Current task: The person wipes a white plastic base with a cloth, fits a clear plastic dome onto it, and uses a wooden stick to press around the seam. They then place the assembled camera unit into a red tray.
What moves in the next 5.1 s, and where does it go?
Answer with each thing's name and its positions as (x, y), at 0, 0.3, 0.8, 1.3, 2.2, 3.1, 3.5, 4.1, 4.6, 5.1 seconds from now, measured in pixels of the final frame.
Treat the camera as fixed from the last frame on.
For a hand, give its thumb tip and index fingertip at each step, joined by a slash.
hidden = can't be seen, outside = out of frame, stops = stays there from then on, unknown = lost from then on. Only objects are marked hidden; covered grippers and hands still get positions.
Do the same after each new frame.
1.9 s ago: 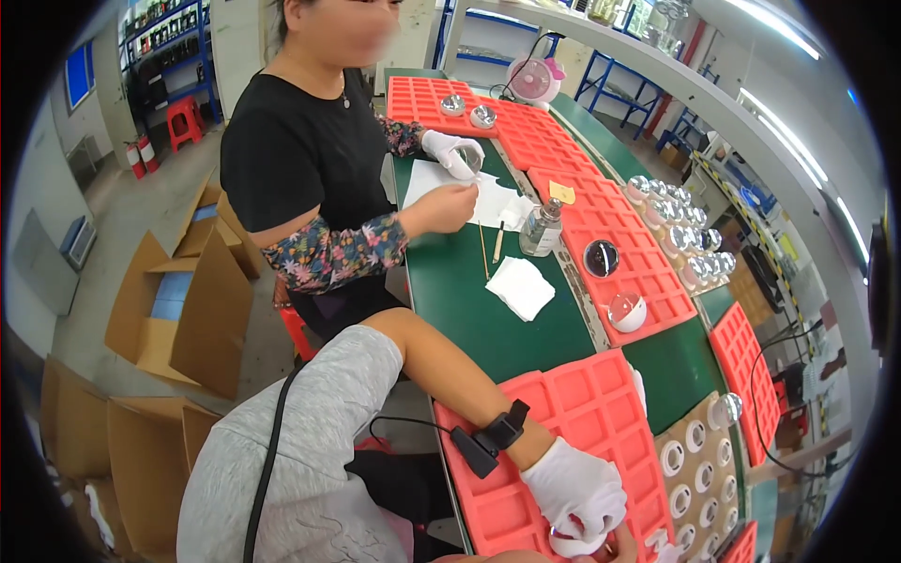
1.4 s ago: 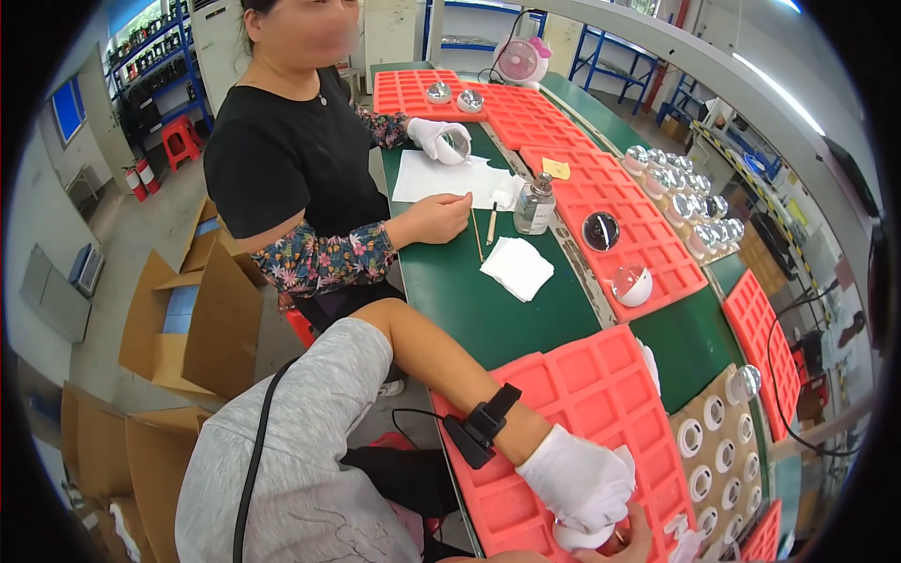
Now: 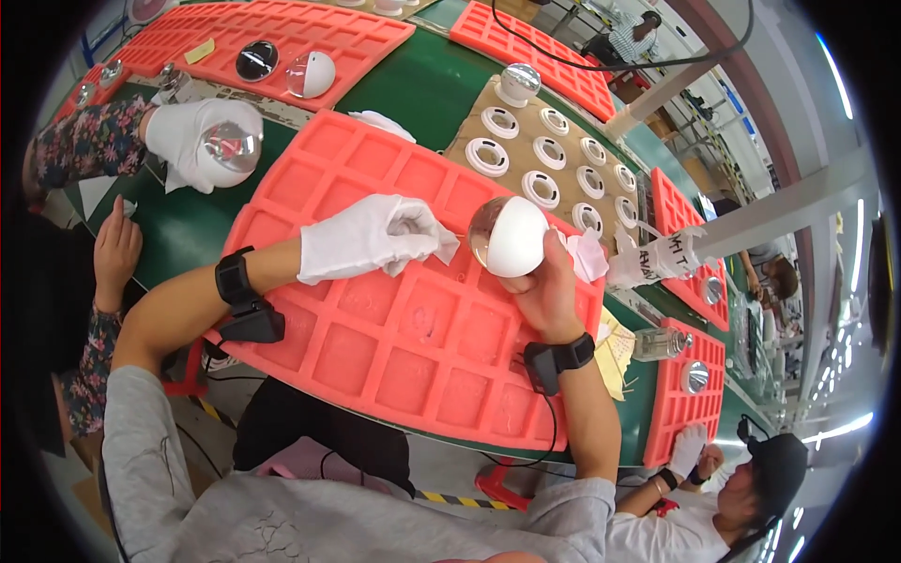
white camera unit with clear dome: (508, 236) (497, 244) (485, 255) (473, 261) (475, 257) (484, 260) (461, 266) (463, 269) (466, 272) (465, 276)
white camera unit with clear dome: (227, 152) (227, 152) (227, 152) (275, 172) (181, 138) hidden hidden hidden hidden hidden
small white wiping cloth: (443, 243) (442, 248) (440, 244) (419, 232) (419, 232) hidden hidden hidden hidden hidden
left hand: (433, 243)/(426, 249) (431, 256)/(423, 259) (419, 255)/(429, 228) (298, 198)/(304, 147) (200, 160)/(167, 132) (442, 297)/(487, 245) (432, 285)/(458, 237) (432, 291)/(483, 243) (443, 252)/(461, 239) (434, 256)/(447, 245)
right hand: (553, 227)/(504, 221) (538, 234)/(494, 225) (504, 257)/(481, 240) (489, 265)/(474, 249) (489, 258)/(476, 245) (493, 288)/(506, 239) (462, 311)/(480, 226) (462, 314)/(485, 216) (460, 313)/(484, 218) (456, 318)/(480, 222)

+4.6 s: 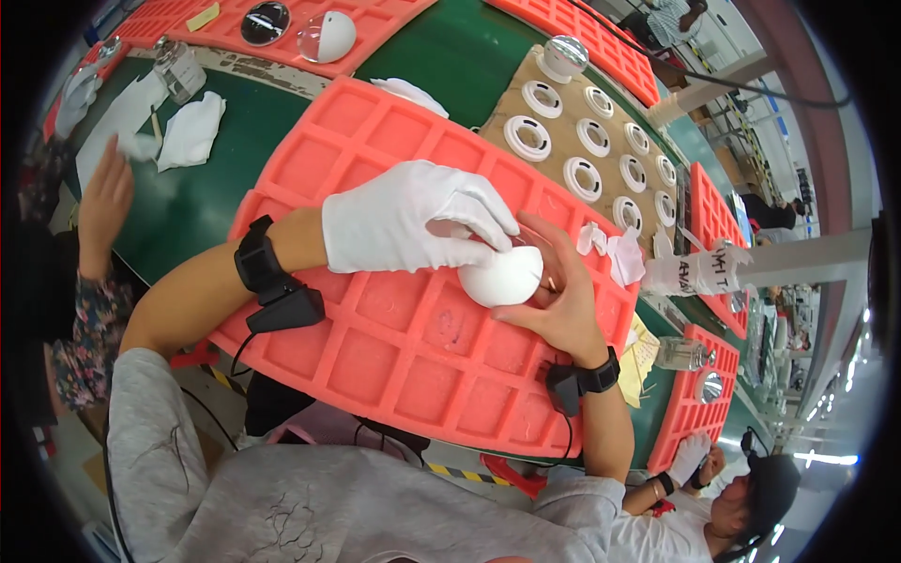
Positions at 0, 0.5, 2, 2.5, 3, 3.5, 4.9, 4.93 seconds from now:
left hand: (479, 254)/(501, 241) (468, 256)/(483, 245) (443, 251)/(455, 251) (455, 243)/(465, 238) (455, 262)/(494, 253) (460, 257)/(486, 248) (466, 243)/(472, 233) (466, 240)/(472, 231)
right hand: (490, 318)/(525, 210) (485, 322)/(521, 217) (490, 326)/(509, 219) (488, 326)/(511, 216) (491, 328)/(509, 225) (493, 331)/(511, 225) (474, 313)/(497, 214) (474, 314)/(497, 215)

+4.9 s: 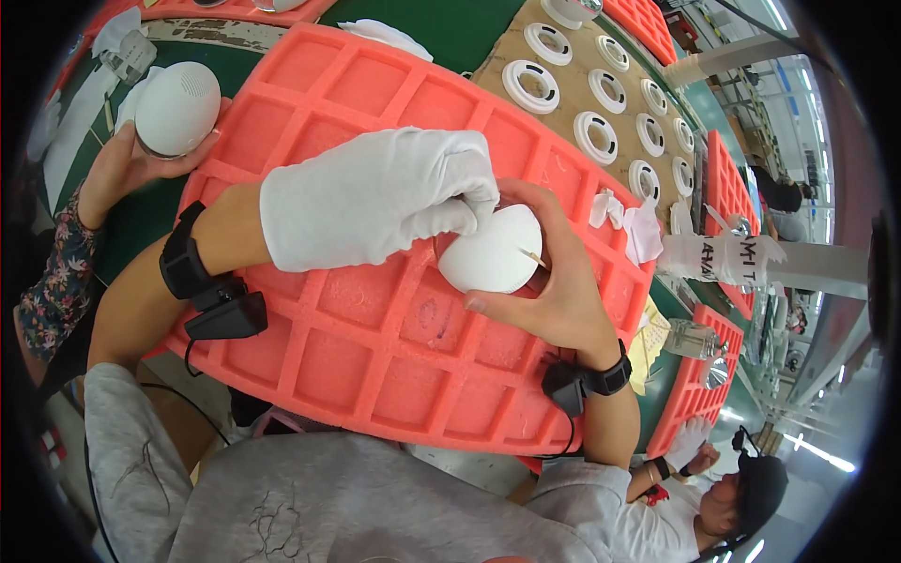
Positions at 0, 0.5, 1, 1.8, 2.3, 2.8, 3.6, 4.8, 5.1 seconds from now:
white camera unit with clear dome: (490, 249) (499, 249) (495, 250) (511, 250) (509, 228) stops
white camera unit with shiny dome: (574, 8) (574, 8) (574, 8) (590, 19) (614, 78) (498, 83) (486, 194) (444, 190) (428, 189)
thin wooden stick: (535, 259) (544, 257) (579, 276) hidden hidden hidden (597, 305) (508, 351) (482, 351)
left hand: (459, 221)/(467, 210) (465, 223)/(464, 220) (469, 207)/(467, 210) (499, 199)/(502, 208) (517, 165)/(523, 172) (507, 156)/(508, 41) (456, 258)/(518, 112) (235, 6)/(315, 32) (399, 178)/(413, 25)
right hand: (469, 307)/(498, 187) (478, 307)/(507, 190) (528, 267)/(553, 178) (572, 13)/(613, 7) (615, 130)/(638, 30) (542, 162)/(592, 38) (451, 320)/(555, 114) (430, 257)/(551, 128) (425, 255)/(544, 135)

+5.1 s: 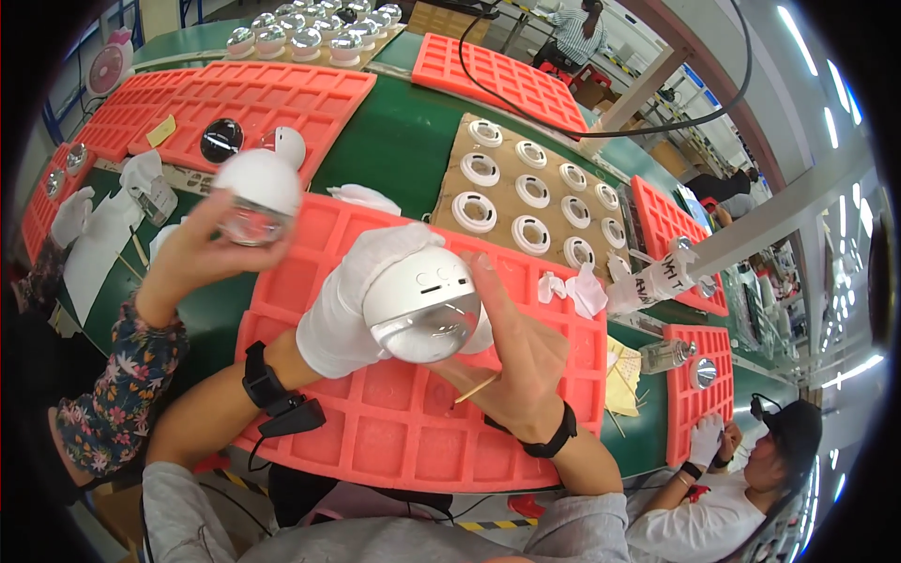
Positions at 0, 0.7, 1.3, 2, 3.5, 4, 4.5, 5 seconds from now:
white camera unit with shiny dome: (422, 304) (406, 297) (412, 283) (365, 212) (373, 240) stops
thin wooden stick: (476, 388) (464, 407) (442, 384) (508, 296) (495, 326) (503, 326) stops
left hand: (405, 301)/(392, 203) (428, 349)/(409, 227) (437, 335)/(408, 217) (387, 261)/(384, 193) (437, 320)/(460, 307) (429, 317)/(445, 312) (431, 323)/(434, 318) (435, 325)/(440, 315)
right hand: (428, 345)/(475, 263) (413, 353)/(478, 269) (414, 345)/(468, 264) (480, 279)/(494, 233) (464, 371)/(461, 289) (468, 370)/(462, 290) stops

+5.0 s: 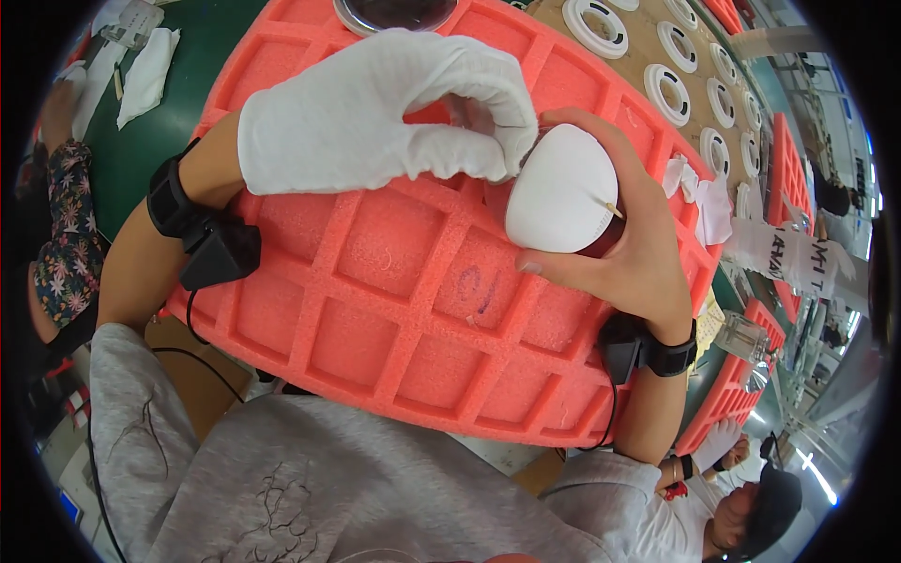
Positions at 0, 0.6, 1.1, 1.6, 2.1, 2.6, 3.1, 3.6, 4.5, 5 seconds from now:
left hand: (486, 167)/(501, 152) (461, 167)/(476, 165) (477, 156)/(474, 162) (482, 163)/(464, 166) (490, 169)/(466, 169) (473, 180)/(454, 185) (492, 138)/(477, 150) (489, 150)/(471, 152) (485, 171)/(461, 163) (504, 141)/(477, 146)

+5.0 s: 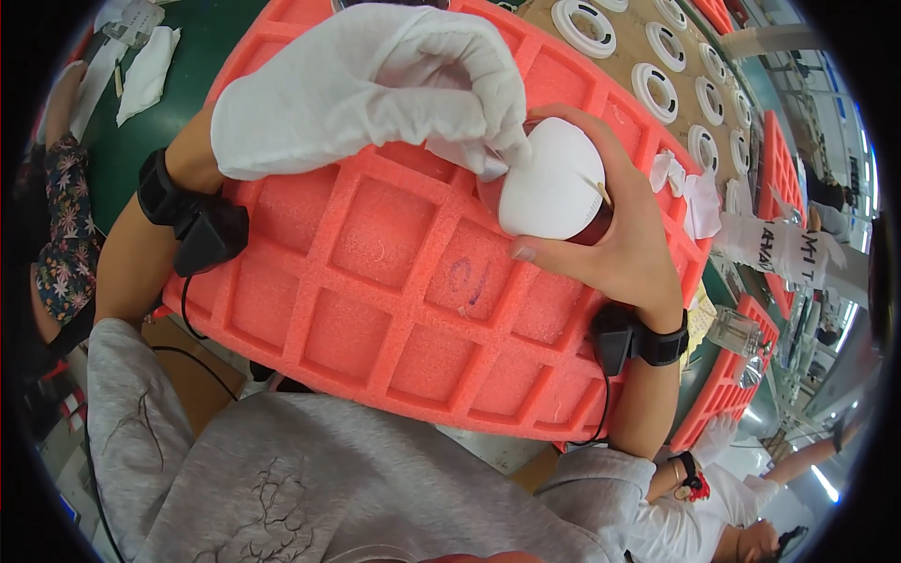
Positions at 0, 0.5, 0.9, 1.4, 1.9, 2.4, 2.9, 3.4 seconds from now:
left hand: (489, 132)/(463, 138) (457, 161)/(474, 153) (474, 135)/(472, 139) (462, 153)/(480, 160) (497, 129)/(466, 135) (488, 140)/(462, 143) (487, 144)/(464, 149) (477, 155)/(449, 155)

